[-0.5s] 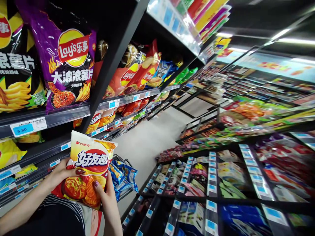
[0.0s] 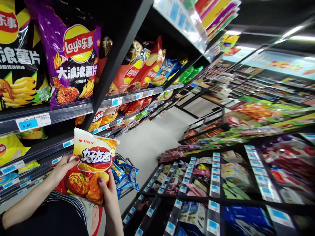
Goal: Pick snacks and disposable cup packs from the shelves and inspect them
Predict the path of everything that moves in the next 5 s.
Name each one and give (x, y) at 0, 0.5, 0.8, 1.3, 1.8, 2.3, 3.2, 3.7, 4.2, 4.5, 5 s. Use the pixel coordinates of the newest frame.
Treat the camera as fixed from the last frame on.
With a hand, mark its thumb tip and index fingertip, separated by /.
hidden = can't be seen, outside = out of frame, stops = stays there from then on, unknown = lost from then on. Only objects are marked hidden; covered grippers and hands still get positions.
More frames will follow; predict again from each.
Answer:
red and cream Orion chip bag: (90, 167) (85, 170) (85, 171) (84, 174) (86, 175) (84, 159) (91, 174) (89, 185) (91, 185) (94, 178) (96, 176)
left hand: (81, 159)/(79, 157) (78, 155)/(77, 157) (77, 156)/(77, 158) (76, 157)/(75, 161) (77, 158)/(79, 159) (81, 179)/(79, 153) (83, 175)/(81, 154) (85, 173)/(82, 162) (87, 173)/(84, 161) (86, 177)/(85, 156) (84, 185)/(86, 159)
right hand: (100, 176)/(103, 162) (97, 173)/(96, 167) (97, 174)/(95, 168) (96, 175)/(95, 170) (98, 176)/(100, 171) (81, 191)/(84, 173) (105, 188)/(101, 176) (104, 187)/(99, 180) (106, 189)/(101, 180) (104, 193)/(104, 178) (102, 196)/(104, 178)

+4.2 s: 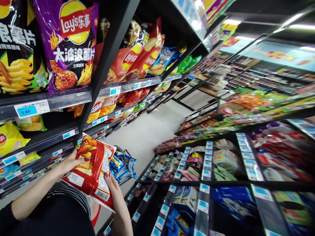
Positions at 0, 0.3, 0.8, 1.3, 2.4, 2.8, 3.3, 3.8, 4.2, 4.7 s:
red and cream Orion chip bag: (92, 169) (95, 163) (96, 160) (97, 166) (88, 166) (87, 167) (90, 164) (96, 174) (87, 169) (82, 167)
left hand: (88, 158)/(84, 149) (87, 161)/(85, 144) (85, 168)/(86, 146) (79, 148)/(78, 127) (83, 136)/(79, 146) (81, 133)/(81, 139) (82, 137)/(81, 142) (77, 155)/(80, 162) (68, 157)/(65, 163) (59, 146)/(55, 148)
right hand: (106, 171)/(102, 165) (105, 174)/(104, 163) (102, 177)/(104, 162) (107, 182)/(105, 166) (122, 172)/(118, 172) (122, 168)/(118, 168) (117, 169)/(114, 168) (123, 172)/(120, 169) (112, 171)/(105, 168) (102, 169)/(101, 163)

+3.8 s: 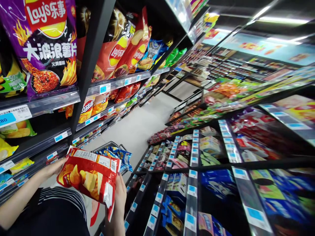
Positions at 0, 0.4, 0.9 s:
red and cream Orion chip bag: (90, 177) (80, 173) (74, 173)
left hand: (68, 160)/(73, 167) (59, 163)/(57, 169) (49, 152)/(45, 155)
right hand: (116, 172)/(114, 169) (106, 173)/(99, 169) (93, 173)/(94, 166)

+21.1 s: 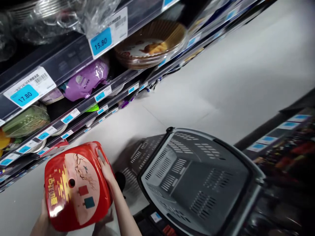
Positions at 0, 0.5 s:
red plastic stool with pink picture: (78, 187) (85, 180)
left hand: (47, 187)/(59, 189) (61, 184)/(74, 184)

